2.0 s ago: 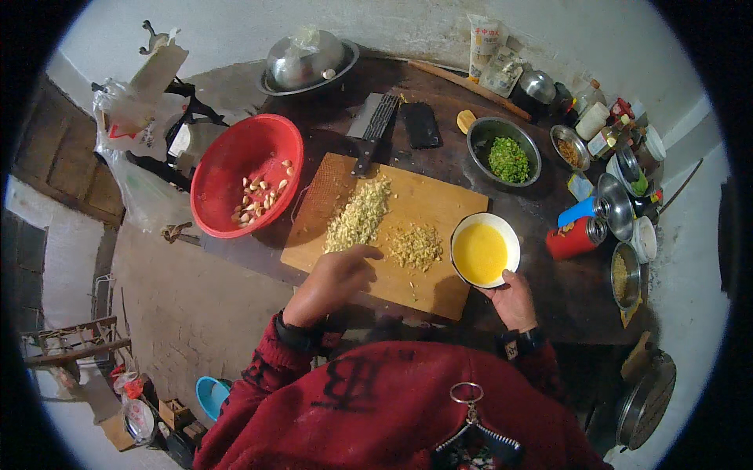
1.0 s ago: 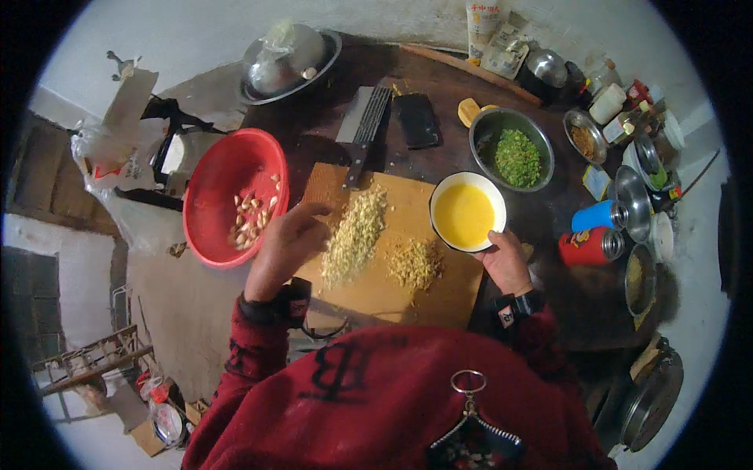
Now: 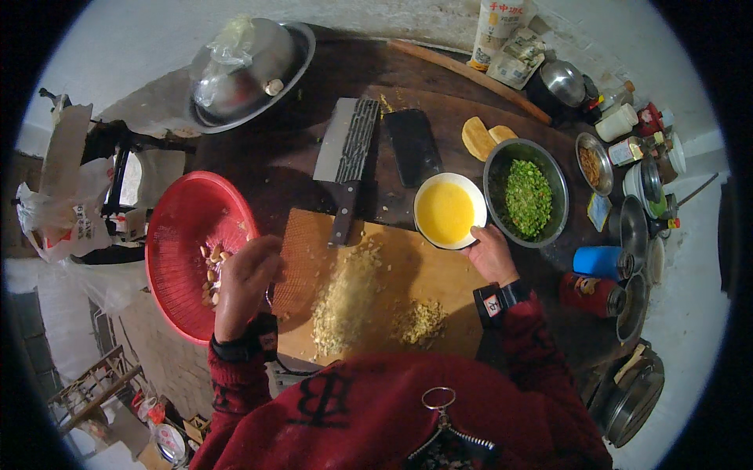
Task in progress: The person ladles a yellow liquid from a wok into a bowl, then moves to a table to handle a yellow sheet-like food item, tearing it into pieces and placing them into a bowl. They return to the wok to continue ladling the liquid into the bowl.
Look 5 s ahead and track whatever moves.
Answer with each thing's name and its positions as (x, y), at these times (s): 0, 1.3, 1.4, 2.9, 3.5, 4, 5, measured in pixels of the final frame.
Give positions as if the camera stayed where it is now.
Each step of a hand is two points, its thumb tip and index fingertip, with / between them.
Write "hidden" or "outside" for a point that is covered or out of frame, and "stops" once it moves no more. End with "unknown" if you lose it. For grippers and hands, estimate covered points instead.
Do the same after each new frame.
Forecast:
small white bowl of beaten egg: (449, 211) (472, 193) (472, 192) (471, 194) (471, 194) (471, 194) hidden
left hand: (275, 259)/(279, 245) (281, 255)/(286, 240) (280, 258)/(285, 242) (47, 307)/(45, 273) unknown
right hand: (474, 227)/(466, 211) (492, 210)/(485, 197) (493, 208)/(486, 196) (516, 311)/(506, 296) (373, 364)/(369, 337) (407, 385)/(396, 368) (290, 52)/(309, 43)

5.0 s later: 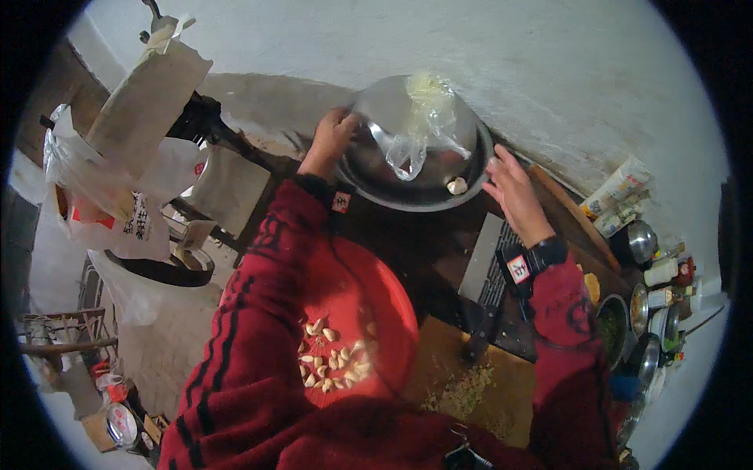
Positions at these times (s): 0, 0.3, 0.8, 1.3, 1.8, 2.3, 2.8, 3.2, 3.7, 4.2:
upturned steel basin cover: (414, 133) (411, 137) (415, 136) (419, 133) (439, 105) (432, 92) (433, 91) (434, 88) (429, 92) (427, 97)
clear plastic bag: (426, 117) (426, 117) (426, 117) (441, 103) hidden hidden hidden hidden (524, 128) (524, 128)
left hand: (355, 114)/(356, 113) (353, 113)/(350, 113) (367, 109)/(368, 111) (377, 114)/(377, 105) (405, 79)/(402, 64) (353, 119)/(355, 112) (387, 161)/(393, 156) (376, 164)/(381, 160) (390, 136)/(405, 127) (333, 134)/(328, 121)
right hand: (493, 162)/(494, 150) (468, 136)/(476, 131) (467, 132)/(464, 128) (475, 131)/(478, 121) (460, 160)/(491, 112) (476, 137)/(501, 107) (478, 138)/(503, 110) (480, 138)/(504, 111) (475, 141)/(501, 114) (473, 146)/(498, 118)

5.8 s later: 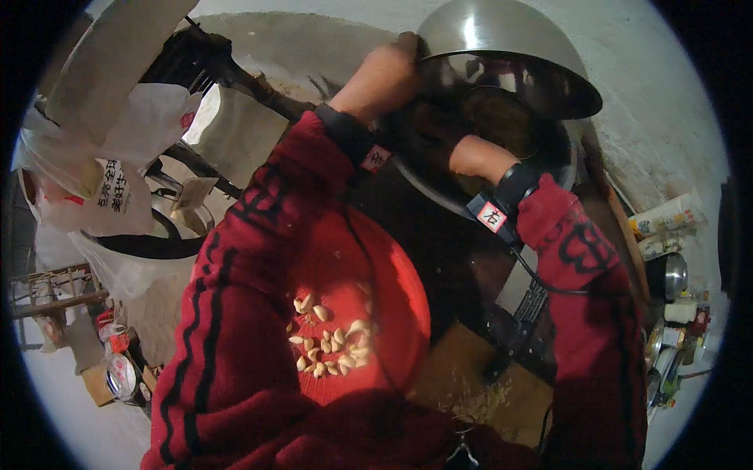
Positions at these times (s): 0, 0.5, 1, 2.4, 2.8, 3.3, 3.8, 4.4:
upturned steel basin cover: (506, 59) (506, 66) (507, 72) (493, 93) (481, 109) (516, 126) stops
yellow flatbread pieces: hidden hidden (485, 199) (472, 180) (530, 262) (534, 376) outside outside
left hand: (422, 63)/(412, 48) (420, 67)/(415, 50) (418, 68)/(416, 47) (409, 74)/(418, 46) (386, 83)/(397, 60) (374, 56)/(387, 26) outside outside
right hand: (423, 153)/(412, 131) (453, 162)/(454, 161) (463, 200)/(469, 183) (473, 185)/(460, 162) (539, 249)/(534, 220) (541, 365)/(547, 342) outside/(551, 464) outside

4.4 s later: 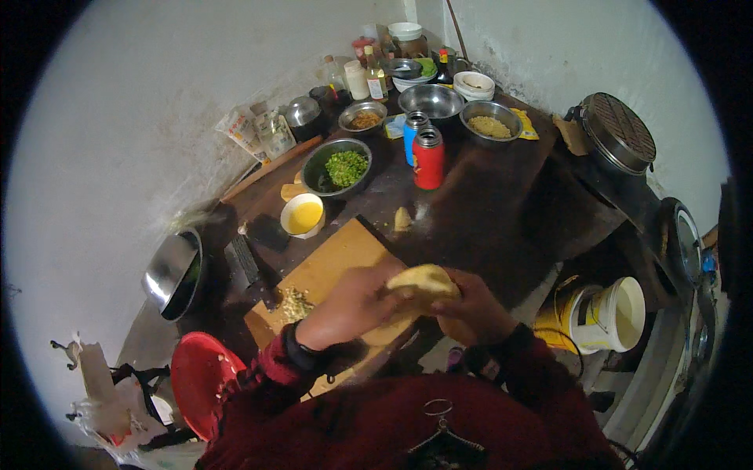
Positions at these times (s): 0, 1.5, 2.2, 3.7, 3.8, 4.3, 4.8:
yellow flatbread pieces: (424, 288) (536, 279) (533, 280) (551, 127) (553, 119) (523, 143) (504, 123)
left hand: (406, 293)/(411, 282) (513, 253)/(519, 255) (535, 269)/(528, 274) (503, 92)/(512, 103) (486, 95)/(494, 103) (526, 130)/(522, 133) (500, 112)/(499, 113)
right hand: (427, 305)/(420, 283) (545, 273)/(519, 276) (529, 290)/(518, 291) (550, 109)/(539, 123) (549, 102)/(540, 118) (523, 144)/(518, 157) (517, 119)/(510, 122)

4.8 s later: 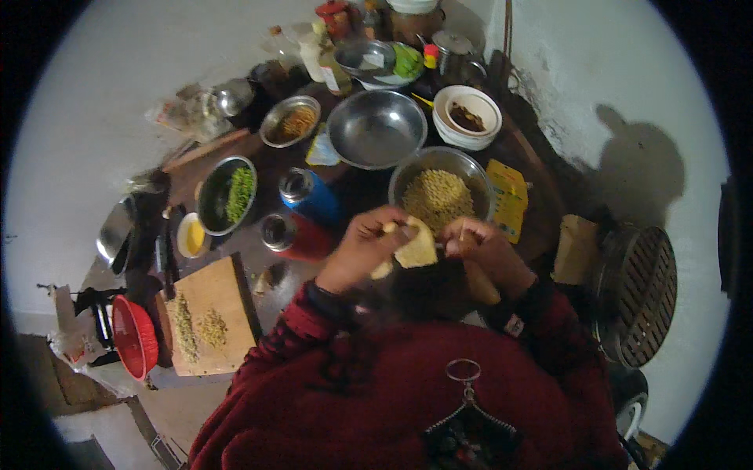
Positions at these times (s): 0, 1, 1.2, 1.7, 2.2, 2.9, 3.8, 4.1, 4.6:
yellow flatbread pieces: (416, 247) (419, 172) (398, 179) (389, 189) stops
plate holding a steel bowl and green vegetable: (379, 62) (379, 62) (379, 62) (379, 62) (384, 65) (366, 74) (369, 124) (370, 128) (371, 132)
left hand: (413, 231)/(416, 229) (404, 178)/(410, 169) (385, 187)/(391, 180) (382, 195)/(383, 192) (383, 193)/(386, 189) stops
right hand: (449, 245)/(441, 239) (418, 115)/(386, 108) (400, 117)/(372, 124) (403, 85)/(396, 93) (403, 88)/(392, 94) (394, 99)/(385, 102) (408, 142)/(400, 153) (415, 141)/(410, 152) (414, 139)/(422, 155)

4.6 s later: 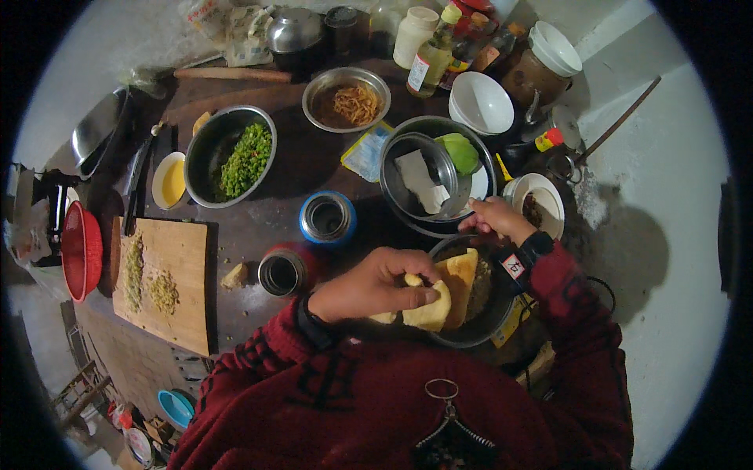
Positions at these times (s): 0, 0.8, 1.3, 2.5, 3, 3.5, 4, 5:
yellow flatbread pieces: (441, 294) (439, 288) (436, 287) (422, 367) (307, 436) (222, 445) outside outside
large white ceramic bowl: (480, 103) (481, 102) (478, 104) (490, 127) (352, 243) (191, 373) (182, 431) outside
left hand: (431, 300)/(436, 290) (427, 297)/(433, 288) (431, 293)/(436, 284) (423, 371)/(422, 357) (299, 441)/(302, 427) (217, 449)/(222, 441) outside outside
right hand: (470, 200)/(466, 218) (463, 123)/(468, 108) (470, 111)/(470, 107) (569, 151)/(552, 125) (432, 268)/(416, 223) (185, 367)/(181, 359) (162, 426)/(161, 420) outside

